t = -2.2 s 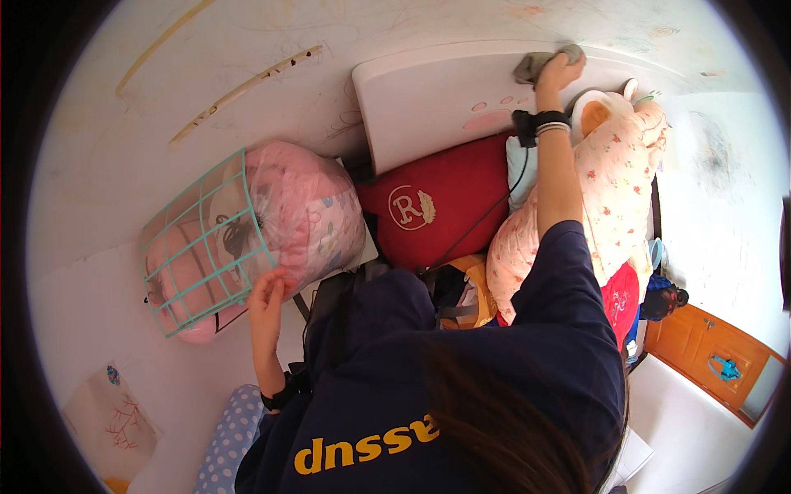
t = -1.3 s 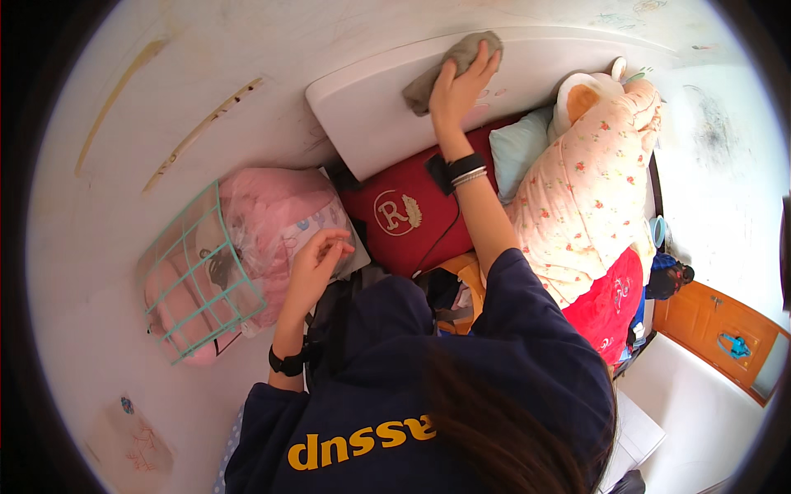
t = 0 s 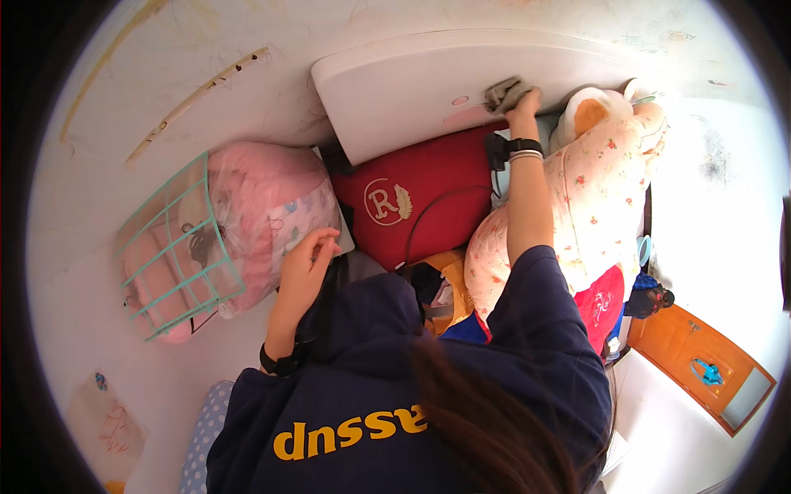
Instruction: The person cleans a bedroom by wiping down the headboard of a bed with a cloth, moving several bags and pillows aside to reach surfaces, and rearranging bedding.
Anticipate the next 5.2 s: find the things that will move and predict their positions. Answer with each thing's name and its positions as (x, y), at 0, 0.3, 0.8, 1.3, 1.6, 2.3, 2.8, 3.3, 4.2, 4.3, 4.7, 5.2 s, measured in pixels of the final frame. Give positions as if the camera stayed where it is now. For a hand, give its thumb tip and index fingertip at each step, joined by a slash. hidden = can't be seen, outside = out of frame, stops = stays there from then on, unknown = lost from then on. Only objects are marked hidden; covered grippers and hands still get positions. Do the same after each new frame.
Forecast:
gray cleaning cloth: (507, 94) (424, 111) (493, 74) (453, 108) (374, 132) (380, 119) (426, 111) (327, 102) (362, 146) (376, 158) (472, 142) (385, 133)
left hand: (332, 243)/(337, 236) (334, 250)/(336, 240) (313, 245)/(318, 234) (302, 264)/(307, 256) (316, 258)/(321, 250) (330, 267)/(338, 261) (313, 270)/(322, 262) (306, 275)/(314, 268) (311, 281)/(315, 265) (311, 282)/(315, 267) (321, 278)/(326, 264) (312, 274)/(318, 265)
right hand: (533, 88)/(525, 87) (457, 104)/(468, 106) (519, 69)/(544, 70) (471, 101)/(499, 96) (375, 130)/(405, 107) (369, 143)/(353, 130) (435, 119)/(447, 92) (340, 115)/(328, 84) (368, 162)/(350, 148) (378, 172)/(362, 160) (484, 140)/(489, 132) (389, 135)/(421, 113)

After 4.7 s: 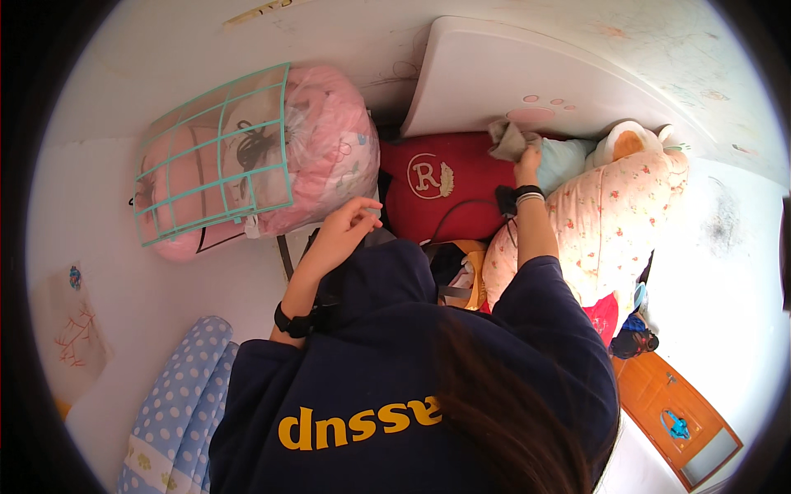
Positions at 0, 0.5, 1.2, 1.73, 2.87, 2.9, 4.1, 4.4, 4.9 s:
gray cleaning cloth: (512, 141) (446, 108) (523, 138) (416, 144) (291, 322) (291, 322) (303, 333) (314, 333) (322, 334)
mustard tote bag with dark straps: (456, 272) (456, 272) (456, 272) (456, 272) (456, 272) (456, 272) (445, 294) (436, 317) (453, 337)
left hand: (370, 219)/(377, 207) (367, 209)/(374, 203) (381, 231)/(385, 221) (343, 232)/(347, 224) (276, 318)/(284, 311) (278, 320)/(285, 314) (296, 340)/(295, 321) (307, 340)/(306, 317) (312, 338)/(313, 316)
right hand: (524, 141)/(529, 135) (450, 111)/(484, 98) (535, 141)/(538, 134) (437, 139)/(437, 125) (322, 331)/(315, 317) (331, 325)/(324, 312) (413, 258)/(414, 257) (439, 279)/(437, 281) (544, 329)/(539, 332)

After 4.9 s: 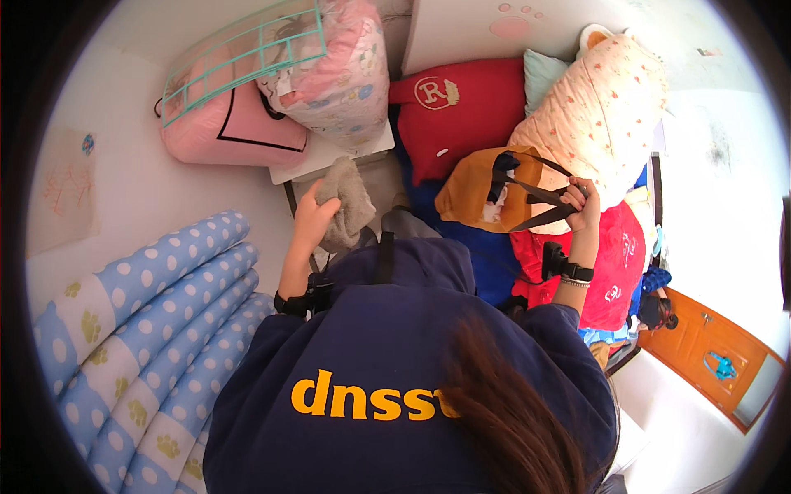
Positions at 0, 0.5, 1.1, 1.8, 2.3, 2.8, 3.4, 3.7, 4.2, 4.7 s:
gray cleaning cloth: (346, 201) (367, 237) (400, 242) (406, 204) (391, 236) (362, 227) (371, 201) (367, 173) (243, 28) (279, 23)
mustard tote bag with dark straps: (491, 189) (517, 182) (478, 146) (486, 183) (560, 206) (546, 260) (527, 279) (525, 259) (525, 259) hidden
left hand: (334, 201)/(336, 183) (380, 211)/(373, 204) (435, 210)/(411, 225) (408, 172)/(397, 181) (408, 210)/(392, 217) (374, 199)/(358, 206) (374, 169)/(364, 177) (364, 134)/(360, 140) (234, 49)/(216, 39) (229, 47)/(215, 44)
right hand: (580, 177)/(576, 180) (552, 189)/(541, 168) (582, 218)/(570, 181) (592, 189)/(581, 179) (567, 245)/(555, 251) (584, 313)/(576, 317) (577, 269)/(577, 282) (576, 251)/(572, 256) (600, 215)/(595, 221) (615, 94)/(643, 94)

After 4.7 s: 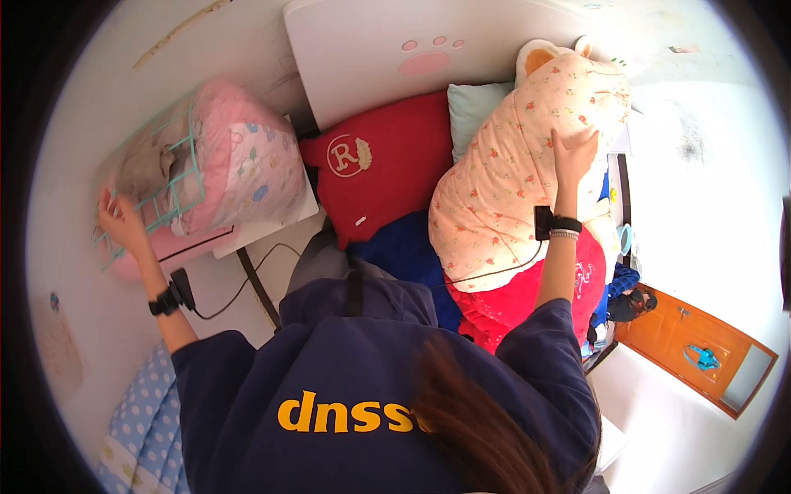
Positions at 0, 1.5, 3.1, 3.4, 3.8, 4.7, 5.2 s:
peach floral quilt: (525, 167) (525, 167) (544, 194) (536, 192) (531, 189) (530, 179) (506, 208)
left hand: (121, 195)/(110, 191) (321, 219)/(325, 216) (417, 170)/(425, 148) (544, 167)/(562, 131) (532, 122)/(533, 118) (506, 116)/(518, 113) (521, 150)/(544, 140)
right hand: (556, 133)/(593, 129) (510, 319)/(505, 322) (470, 215)/(480, 219) (428, 212)/(438, 198) (447, 216)/(462, 193) (553, 281)/(557, 281) (419, 301)/(422, 303)

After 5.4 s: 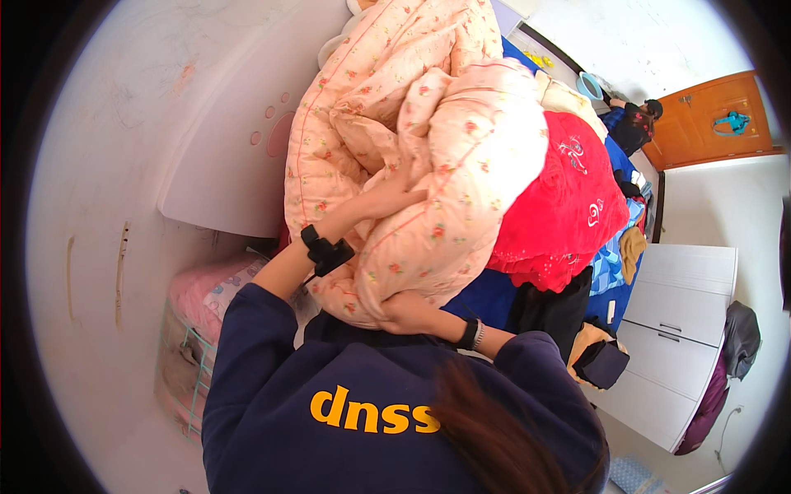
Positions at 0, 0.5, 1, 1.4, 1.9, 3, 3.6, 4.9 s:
peach floral quilt: (414, 167) (388, 166) (372, 175) (378, 168) (372, 169) (349, 187) (346, 184) (353, 174)
left hand: (419, 194)/(413, 158) (351, 251)/(332, 211) (259, 250)/(236, 234) (274, 256)/(255, 231) (302, 303)/(303, 299) (264, 341)/(261, 321) (261, 321)/(264, 296) (263, 264)/(277, 258)
right hand: (382, 320)/(387, 315) (318, 323)/(320, 317) (431, 288)/(429, 283) (454, 227)/(460, 213) (470, 249)/(482, 237) (433, 253)/(427, 233) (460, 221)/(454, 227) (481, 59)/(482, 61)

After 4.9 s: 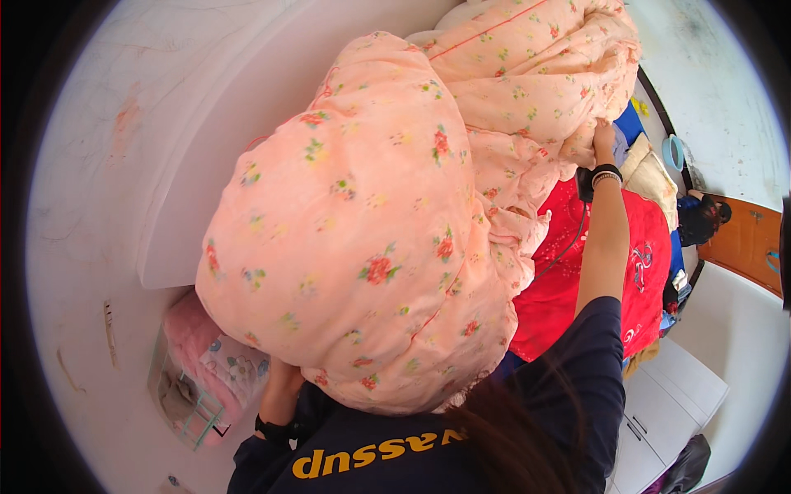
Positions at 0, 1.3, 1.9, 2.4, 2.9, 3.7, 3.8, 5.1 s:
peach floral quilt: (408, 204) (415, 206) (392, 230) (398, 216) (416, 256) (459, 231) stops
left hand: (283, 326)/(298, 311) (304, 353)/(301, 348) (287, 357)/(289, 333) (295, 337)/(303, 317) (265, 311)/(267, 295) (278, 302)/(274, 301) (279, 300)/(274, 301) (288, 287)/(284, 289)
right hand: (599, 114)/(597, 114) (541, 46)/(557, 63) (615, 138)/(619, 139) (654, 249)/(664, 239) (636, 202)/(627, 213) (591, 209)/(605, 206) (590, 213)/(603, 211) (567, 259)/(572, 263)

